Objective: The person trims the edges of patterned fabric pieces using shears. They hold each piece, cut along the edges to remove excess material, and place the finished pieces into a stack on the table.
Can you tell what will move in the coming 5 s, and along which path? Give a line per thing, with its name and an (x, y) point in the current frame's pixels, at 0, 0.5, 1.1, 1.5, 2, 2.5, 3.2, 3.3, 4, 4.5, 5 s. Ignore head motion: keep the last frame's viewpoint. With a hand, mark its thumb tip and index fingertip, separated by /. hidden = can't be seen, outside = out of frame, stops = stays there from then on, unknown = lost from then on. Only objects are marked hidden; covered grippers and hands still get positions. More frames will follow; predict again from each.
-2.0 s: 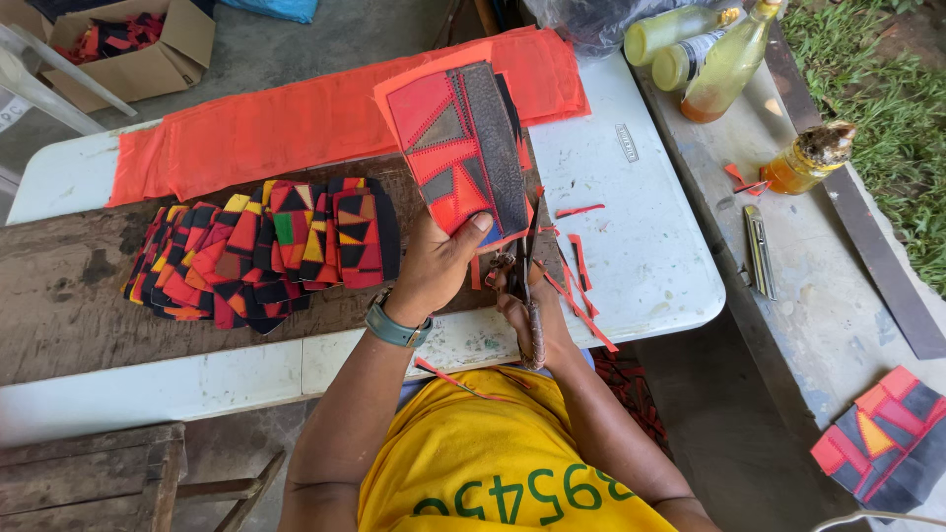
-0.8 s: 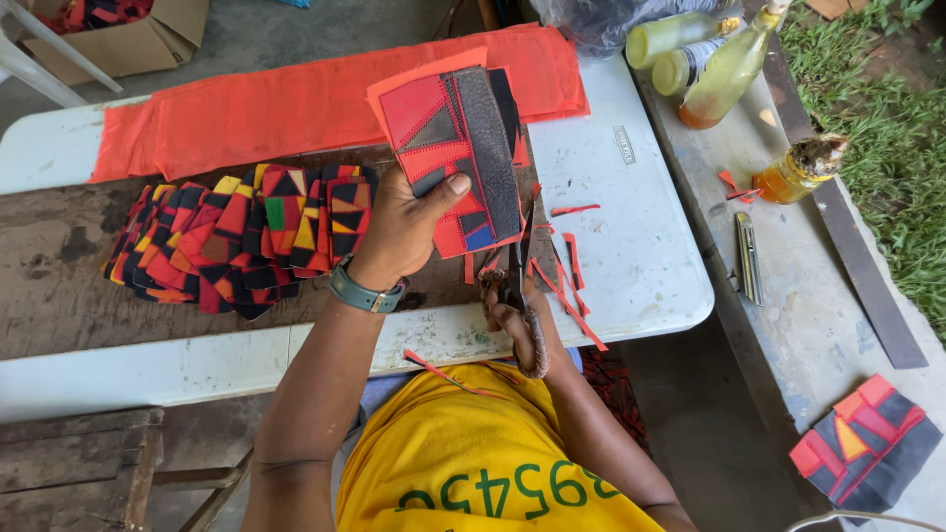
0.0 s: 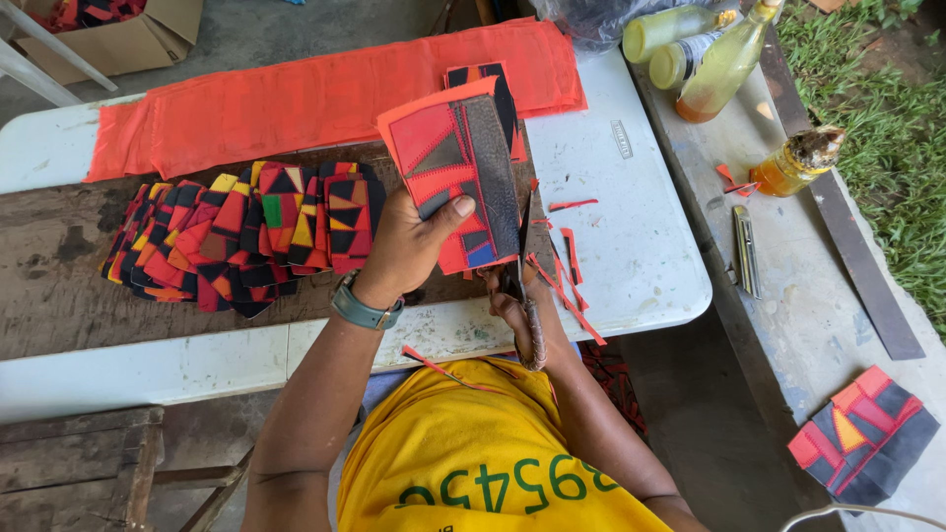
large metal shears: (520, 278) (524, 281) (526, 276) (523, 276) (525, 272) (536, 269) (540, 266) (541, 264) (625, 228) (537, 265) (511, 262)
patchwork piece with blue patch: (454, 177) (454, 181) (467, 204) (466, 207) (470, 224) (487, 249) (490, 265) (489, 265) (535, 270) (420, 184) (426, 187)
left hand: (469, 203)/(470, 183) (469, 204)/(470, 186) (479, 224)/(478, 205) (475, 224)/(474, 201) (480, 239)/(478, 220) (486, 241)/(489, 219) (488, 256)/(492, 232) (487, 256)/(491, 230) (530, 294)/(518, 200) (475, 204)/(464, 173) (478, 204)/(483, 188)
right hand: (497, 300)/(496, 288) (501, 299)/(503, 308) (502, 296)/(498, 296) (496, 295)/(496, 300) (492, 288)/(492, 296) (505, 280)/(495, 260) (508, 277)/(498, 253) (512, 280)/(503, 252) (574, 256)/(554, 231) (510, 294)/(494, 279) (488, 287)/(485, 271)

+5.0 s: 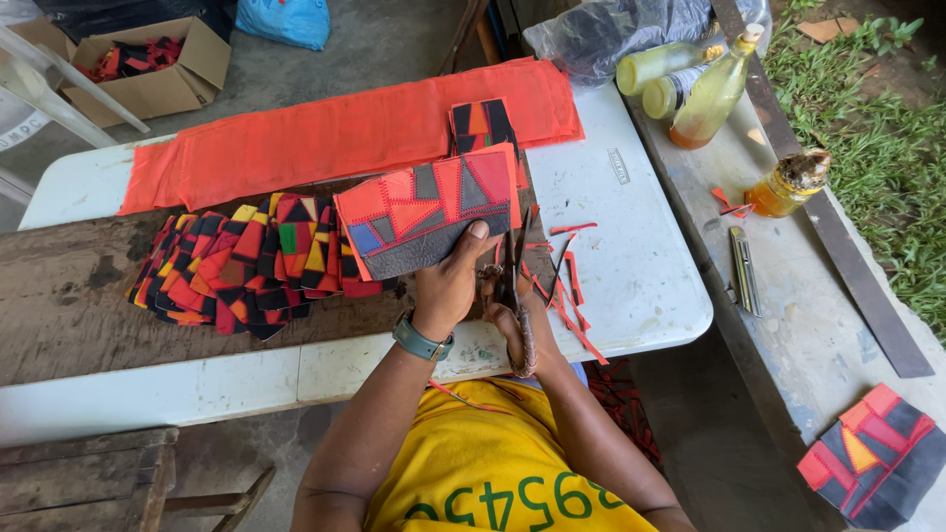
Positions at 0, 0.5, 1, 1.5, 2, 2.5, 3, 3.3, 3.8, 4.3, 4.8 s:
large metal shears: (513, 284) (511, 282) (514, 282) (523, 281) (528, 281) (533, 285) (519, 288) (506, 303) stops
patchwork piece with blue patch: (430, 213) (433, 211) (439, 219) (443, 235) (455, 247) (447, 247) (418, 198) (425, 205) (428, 204) (429, 209) (438, 203)
left hand: (479, 228)/(484, 213) (484, 228)/(487, 215) (479, 234)/(480, 214) (484, 248)/(482, 230) (489, 262)/(488, 241) (481, 267)/(485, 251) (432, 239)/(438, 206) (435, 242)/(441, 209) (442, 241)/(448, 216) (444, 244)/(450, 217) (445, 240)/(450, 207)
right hand: (491, 307)/(489, 292) (492, 300)/(490, 294) (489, 295)/(490, 304) (499, 300)/(499, 306) (501, 294)/(493, 294) (504, 301)/(502, 309) (499, 321)/(488, 321) (477, 330)/(475, 311) (477, 321)/(477, 305) (481, 320)/(485, 317) (485, 321)/(491, 333)

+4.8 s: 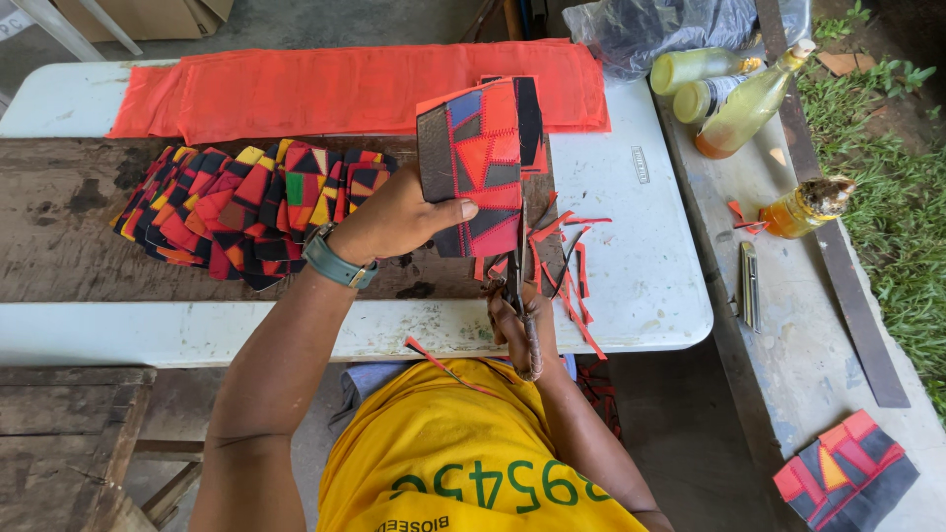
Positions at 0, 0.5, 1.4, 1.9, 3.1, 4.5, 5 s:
large metal shears: (522, 284) (520, 282) (520, 279) (525, 280) (541, 268) (551, 270) (546, 275)
patchwork piece with blue patch: (470, 170) (482, 189) (484, 197) (487, 219) (503, 270) (505, 276) (496, 273)
left hand: (471, 209)/(481, 176) (473, 193)/(480, 166) (478, 199)/(484, 171) (481, 219)/(487, 191) (505, 249)/(506, 212) (508, 254)/(510, 221) (501, 250)/(508, 212)
right hand: (493, 298)/(495, 311) (496, 300)/(494, 302) (494, 299)/(494, 307) (496, 298)/(493, 305) (489, 293)/(488, 269) (514, 284)/(509, 263) (524, 293)/(521, 309)

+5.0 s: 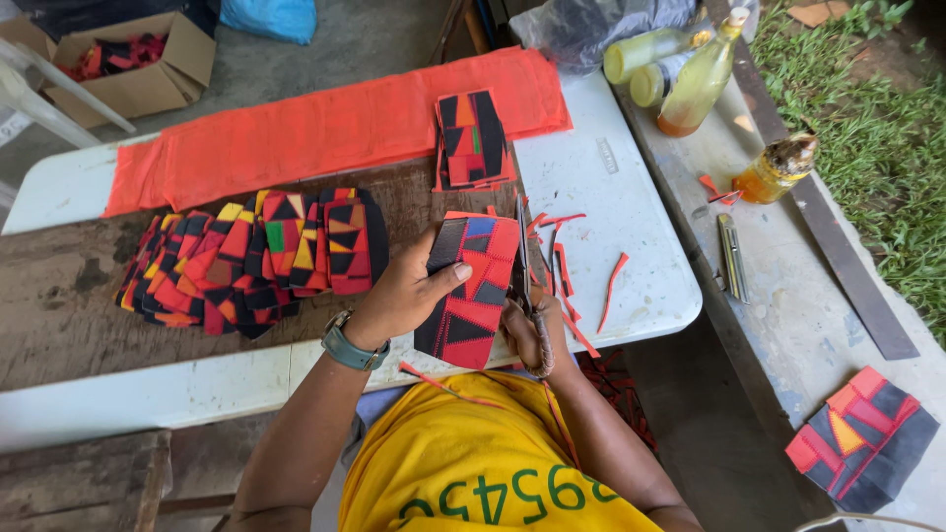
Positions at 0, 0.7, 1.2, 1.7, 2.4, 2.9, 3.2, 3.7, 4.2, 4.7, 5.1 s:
large metal shears: (526, 281) (562, 243) (513, 276) (508, 271) (506, 274) (500, 272) (518, 269) (512, 275) (517, 318) (532, 316) (568, 281)
patchwork piece with blue patch: (467, 290) (444, 235) (435, 214) (428, 219) (423, 223) (420, 224) (438, 235) (438, 236) (430, 225) (429, 227) (483, 279)
left hand: (467, 267)/(469, 229) (478, 241)/(500, 232) (468, 224)/(479, 203) (458, 229)/(465, 208) (470, 234)/(470, 222) (466, 236)/(464, 222) (481, 247)/(478, 230) (481, 251)/(474, 230) (470, 250)/(457, 220) (470, 251)/(461, 220) (455, 258)/(472, 233)
right hand: (508, 303)/(508, 318) (518, 268)/(512, 268) (487, 293)/(487, 279) (483, 294)/(482, 294) (482, 297)/(483, 300) (479, 297)/(479, 308) (494, 292)/(492, 282) (487, 287)/(483, 300) (522, 349)/(506, 366) (531, 350)/(521, 367) (562, 307)/(540, 322)

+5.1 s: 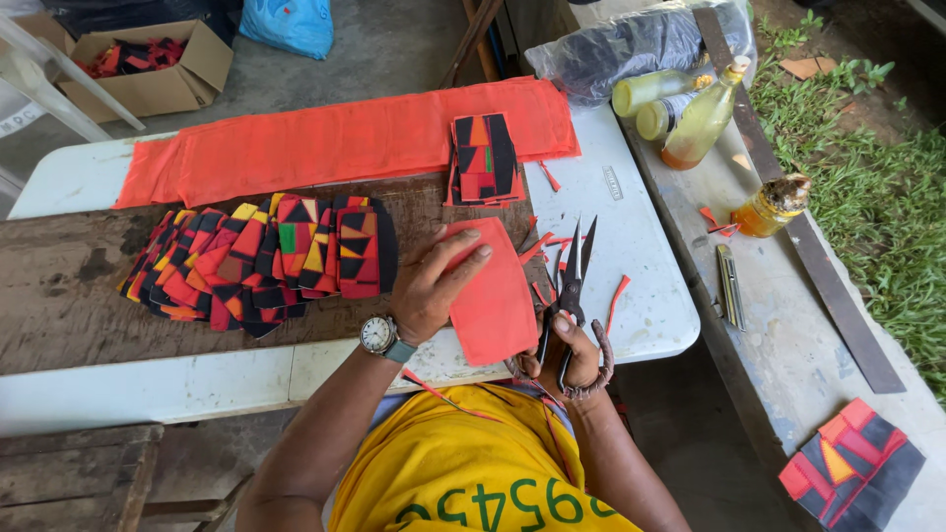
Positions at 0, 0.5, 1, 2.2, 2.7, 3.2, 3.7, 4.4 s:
large metal shears: (571, 299) (562, 289) (557, 303) (618, 277) (584, 248) (557, 269) (501, 226) (491, 231)
patchwork piece with blue patch: (488, 291) (488, 270) (488, 299) (370, 242) stops
patchwork piece with orange and green patches: (483, 158) (483, 158) (483, 158) (508, 145) (492, 213) (458, 235) (464, 261) (468, 268)
left hand: (463, 268)/(483, 244) (505, 297)/(500, 269) (475, 296)/(469, 264) (490, 174)/(477, 168) (489, 263)/(491, 222) (473, 275)/(468, 243) (454, 256)/(433, 239) (480, 260)/(473, 263)
right hand: (564, 323)/(541, 337) (533, 315)/(519, 309) (519, 329)/(511, 325) (581, 283)/(575, 289) (539, 271)/(527, 261) (516, 289)/(511, 291) (488, 245)/(514, 229) (482, 234)/(507, 232)

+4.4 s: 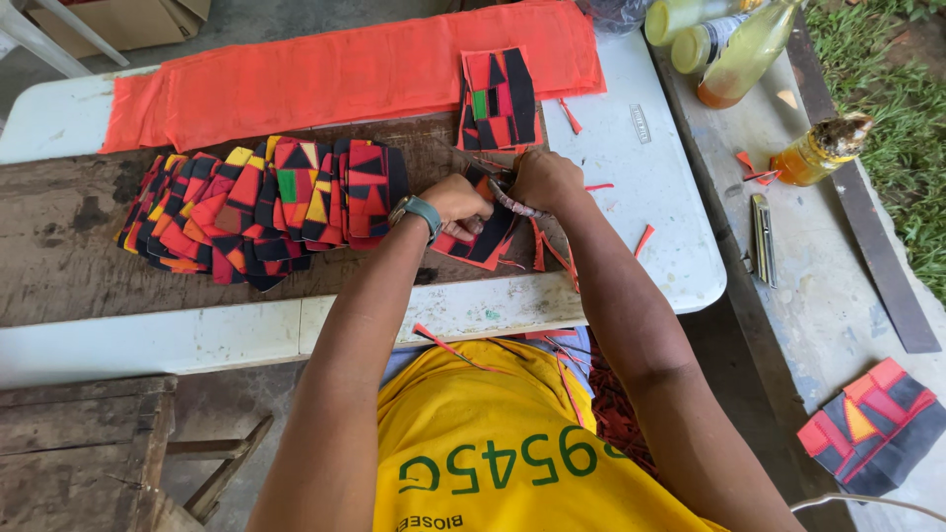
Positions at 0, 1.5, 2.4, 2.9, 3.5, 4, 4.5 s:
large metal shears: (506, 183) (504, 178) (503, 178) (501, 181) (546, 174) (614, 171) (585, 202)
patchwork piece with orange and green patches: (480, 225) (480, 224) (476, 224) (475, 225) (496, 222) (539, 215) (509, 172)
left hand: (492, 215)/(485, 218) (490, 215)/(485, 218) (489, 212)/(483, 215) (487, 211)/(480, 216) (475, 206)/(455, 192) (527, 214)/(506, 198) (497, 172)/(471, 152)
right hand: (495, 188)/(522, 185) (497, 193)/(524, 189) (492, 191)/(520, 184) (491, 190)/(519, 185) (535, 170)/(546, 165) (581, 174)/(580, 180) (536, 238)/(538, 210)

